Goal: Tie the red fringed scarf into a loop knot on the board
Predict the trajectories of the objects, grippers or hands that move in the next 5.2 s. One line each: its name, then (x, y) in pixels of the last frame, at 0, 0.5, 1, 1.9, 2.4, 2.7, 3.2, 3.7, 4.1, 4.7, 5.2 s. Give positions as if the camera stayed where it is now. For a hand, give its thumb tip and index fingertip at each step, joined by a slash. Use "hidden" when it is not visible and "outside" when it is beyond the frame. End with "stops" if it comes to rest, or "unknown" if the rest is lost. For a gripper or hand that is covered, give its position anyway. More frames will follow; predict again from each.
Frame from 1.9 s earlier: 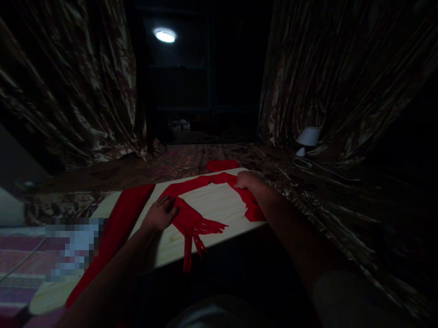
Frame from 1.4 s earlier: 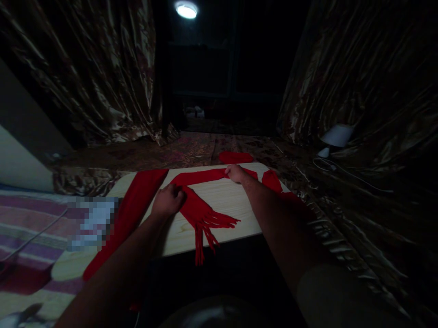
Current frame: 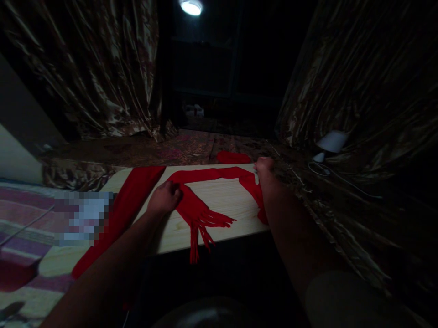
left hand: (179, 189)/(176, 188) (181, 189)/(176, 188) (182, 192)/(183, 189) (185, 191)/(181, 182) (185, 191)/(181, 181) (185, 192)/(182, 184) (186, 179)/(187, 177) (189, 179)/(186, 176) stops

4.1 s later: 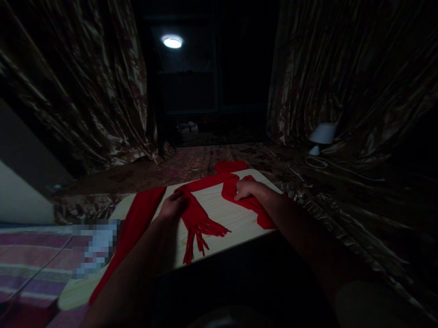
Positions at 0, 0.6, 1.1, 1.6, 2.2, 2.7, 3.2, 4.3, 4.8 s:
red fringed scarf: (218, 179) (217, 184) (215, 183) (213, 183) (215, 181) (218, 180) (218, 181) (227, 195) (227, 195)
left hand: (188, 196)/(184, 193) (187, 196)/(185, 193) (188, 197)/(185, 194) (188, 197)/(186, 194) (187, 198)/(184, 194) (188, 192)/(188, 188) (198, 207)/(197, 199) (204, 217)/(201, 207) (205, 217)/(201, 207)
right hand: (236, 201)/(240, 196) (231, 214)/(231, 210) (228, 192)/(226, 192) (224, 192)/(226, 187) (223, 190)/(224, 184) (222, 191)/(228, 189) (225, 190)/(227, 188) (254, 174)/(252, 171) unknown

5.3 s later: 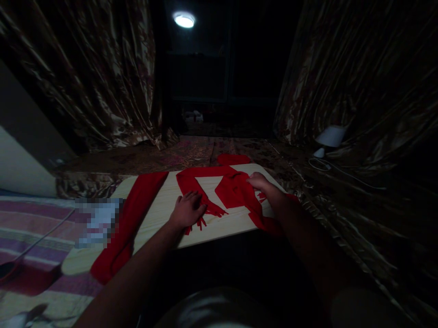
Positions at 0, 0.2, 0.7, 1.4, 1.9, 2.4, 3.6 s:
right hand: (244, 180)/(247, 180) (249, 183)/(257, 185) (267, 228)/(261, 207) (254, 209)/(252, 206) (254, 162)/(255, 159) (257, 190)/(259, 186) (245, 194)/(245, 191)

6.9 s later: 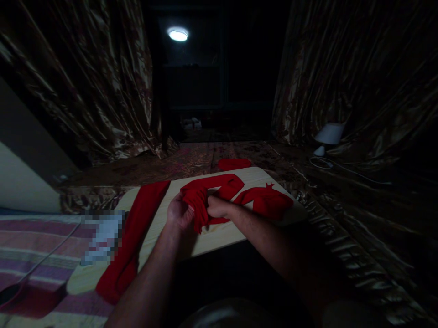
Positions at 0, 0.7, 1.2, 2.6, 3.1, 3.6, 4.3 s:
red fringed scarf: (222, 189) (222, 205) (219, 199) (222, 196) (219, 201) stops
left hand: (186, 191)/(193, 184) (199, 195)/(206, 197) (209, 205)/(210, 209) (187, 182)/(186, 183) (198, 191)/(198, 186) (210, 205)/(209, 197) (206, 201)/(202, 190)

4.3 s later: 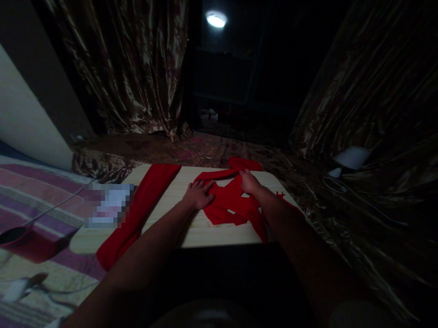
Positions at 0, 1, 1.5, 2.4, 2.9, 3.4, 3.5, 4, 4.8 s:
red fringed scarf: (227, 197) (226, 197) (225, 199) (231, 200) (231, 201) (234, 203) (234, 207) (229, 216) (231, 197)
left hand: (214, 194)/(212, 183) (212, 192)/(211, 183) (207, 190)/(208, 185) (221, 207)/(223, 208) (220, 202)/(225, 207) (230, 203)/(232, 209) (231, 203)/(233, 213) (233, 192)/(234, 206) (219, 201)/(221, 198)
right hand: (242, 182)/(238, 174) (231, 204)/(233, 201) (227, 205)/(224, 197) (240, 217)/(248, 214) (266, 225)/(263, 221) (254, 228)/(251, 226) (254, 230)/(252, 226) (258, 285)/(229, 260) (253, 189)/(249, 185)

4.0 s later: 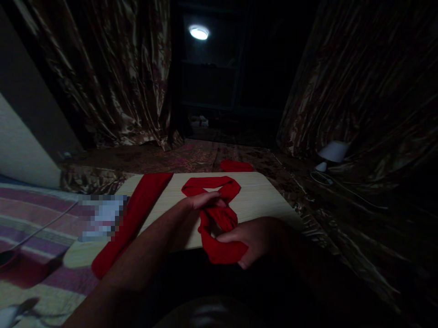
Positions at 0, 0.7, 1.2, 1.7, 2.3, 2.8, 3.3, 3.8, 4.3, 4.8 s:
red fringed scarf: (219, 215) (221, 198) (223, 199) (221, 198) (218, 199) (221, 198) (224, 198) (225, 197) (224, 198) (221, 202)
left hand: (222, 193)/(224, 207) (210, 203)/(212, 201) (214, 205)/(210, 205) (213, 200)/(210, 199) (209, 199)/(211, 191) (214, 197)/(211, 195) (216, 198)/(211, 198) (216, 198)/(212, 199) (215, 198)/(212, 198) (211, 198)/(209, 194)
right hand: (245, 273)/(219, 255) (239, 189)/(236, 185) (291, 193)/(288, 191) unknown

